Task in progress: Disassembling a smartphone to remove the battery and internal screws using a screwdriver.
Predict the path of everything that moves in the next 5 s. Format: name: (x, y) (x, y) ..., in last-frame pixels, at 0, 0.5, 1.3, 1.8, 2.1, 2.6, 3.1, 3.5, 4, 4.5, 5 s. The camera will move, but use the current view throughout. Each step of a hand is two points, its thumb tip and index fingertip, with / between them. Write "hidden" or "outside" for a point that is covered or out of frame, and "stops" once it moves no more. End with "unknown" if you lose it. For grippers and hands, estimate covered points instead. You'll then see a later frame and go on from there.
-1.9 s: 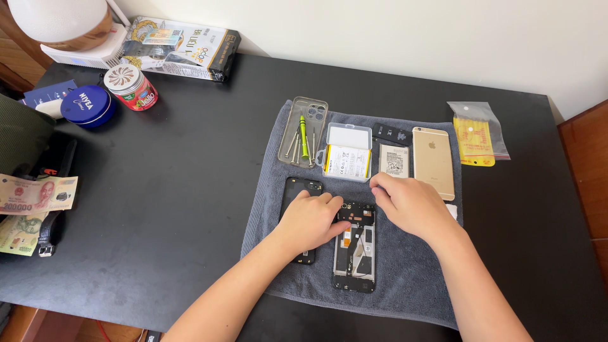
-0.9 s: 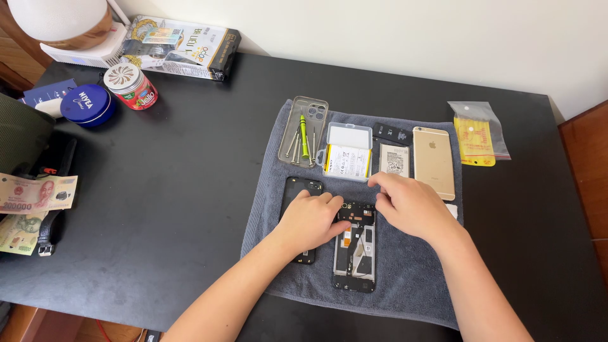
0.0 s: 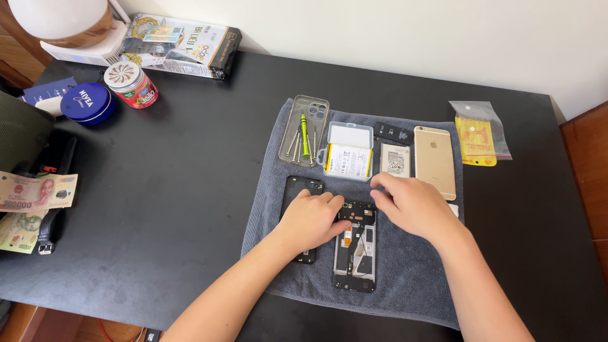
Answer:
thin metal precision screwdriver: hidden hidden hidden hidden hidden (382, 197) (411, 201) (418, 212) stops
left hand: (345, 224)/(340, 202) (345, 224)/(339, 203) (346, 223)/(339, 204) (346, 223)/(340, 202) (346, 223)/(340, 203) (346, 223)/(340, 203) (343, 215)/(343, 196) (359, 204)/(364, 201) (372, 209)/(374, 219) (380, 202)/(374, 211) (377, 197)/(377, 200)
right hand: (378, 194)/(373, 192) (384, 196)/(372, 187) (378, 197)/(373, 191) (383, 197)/(373, 189) (385, 199)/(376, 193) (389, 199)/(376, 188) (415, 196)/(401, 192) (422, 200)/(405, 192) (423, 199)/(407, 190) (424, 197)/(408, 188) (427, 196)/(411, 187)

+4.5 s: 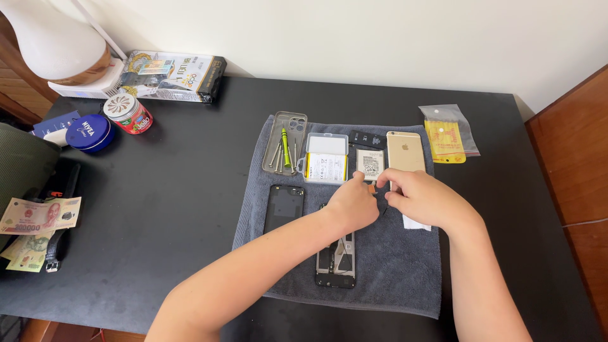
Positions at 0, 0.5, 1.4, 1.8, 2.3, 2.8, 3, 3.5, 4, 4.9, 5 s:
thin metal precision screwdriver: (388, 207) (388, 205) (389, 202) (387, 203) (387, 202) (388, 202) (386, 200) (361, 193) (349, 200) (346, 205) (346, 205)
left hand: (359, 204)/(355, 213) (357, 199)/(358, 203) (324, 176)/(320, 175) (310, 171)/(309, 167) (311, 169)/(319, 159) (311, 164)/(317, 159) (313, 172)/(318, 167) (318, 216)/(317, 206) (324, 226)/(320, 206) stops
right hand: (392, 195)/(378, 188) (393, 194)/(380, 186) (394, 192)/(382, 187) (393, 193)/(381, 187) (393, 193)/(381, 187) (393, 193)/(381, 186) (392, 191)/(379, 185) (367, 195)/(359, 195) (354, 201)/(345, 200) (351, 206)/(343, 207) (352, 205)/(342, 205)

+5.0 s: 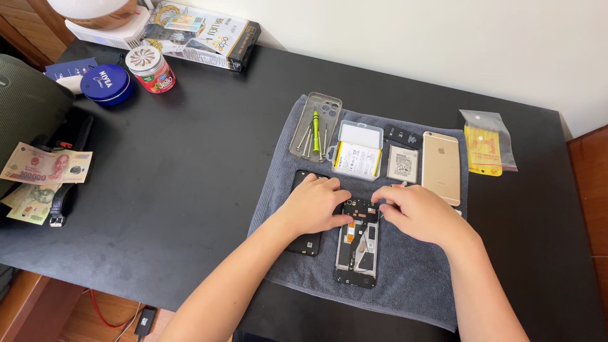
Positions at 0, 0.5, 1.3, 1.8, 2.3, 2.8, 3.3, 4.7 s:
right hand: (386, 205)/(373, 203) (386, 206)/(373, 202) (386, 204)/(372, 194) (386, 205)/(372, 194) (383, 206)/(383, 212) (384, 211)/(387, 223) (385, 214)/(381, 218) (385, 213)/(382, 216)

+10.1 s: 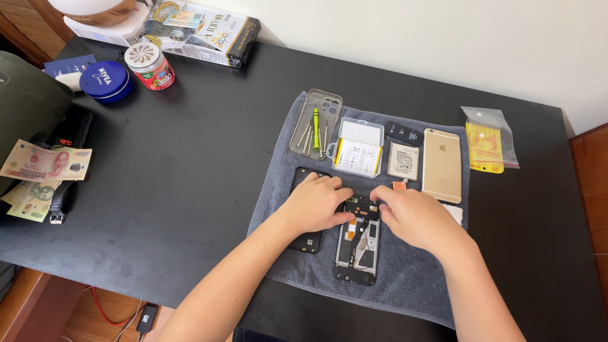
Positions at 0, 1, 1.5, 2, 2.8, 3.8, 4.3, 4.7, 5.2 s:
thin metal precision screwdriver: (378, 203) (380, 204) (379, 203) (379, 204) (381, 204) (380, 204) (380, 204) (380, 204) (395, 203)
right hand: (386, 208)/(376, 201) (385, 212)/(386, 211) (386, 209)/(380, 208) (389, 210)/(384, 210) (384, 210)/(387, 211) (389, 214)/(388, 216) (384, 214)/(387, 214) (388, 212)/(388, 216) (404, 207)/(397, 204)

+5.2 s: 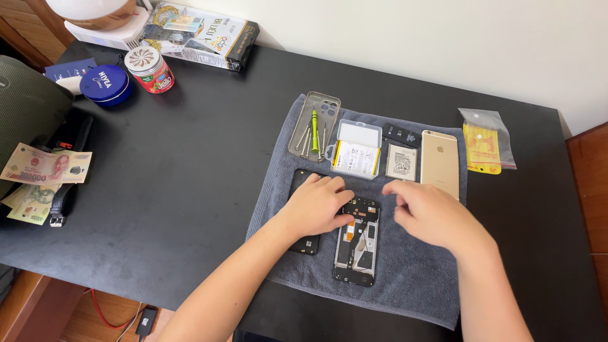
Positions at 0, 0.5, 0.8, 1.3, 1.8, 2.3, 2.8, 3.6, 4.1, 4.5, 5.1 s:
thin metal precision screwdriver: (393, 205) (409, 204) (415, 207) (407, 208) (406, 210) (406, 210) (406, 210) (408, 211) (403, 210) stops
left hand: (349, 218)/(348, 199) (368, 220)/(367, 219) (375, 219)/(373, 222) (376, 217)/(378, 222) (383, 216)/(383, 222) (380, 219)/(382, 222) (380, 222)/(381, 222) (378, 223)/(381, 222) (354, 160)/(354, 157) (353, 155)/(362, 146) (352, 157)/(359, 148)
right hand: (401, 209)/(395, 206) (408, 205)/(397, 192) (409, 206)/(407, 195) (402, 207)/(399, 197) (398, 207)/(396, 196) (399, 207)/(395, 198) (399, 208)/(395, 199) stops

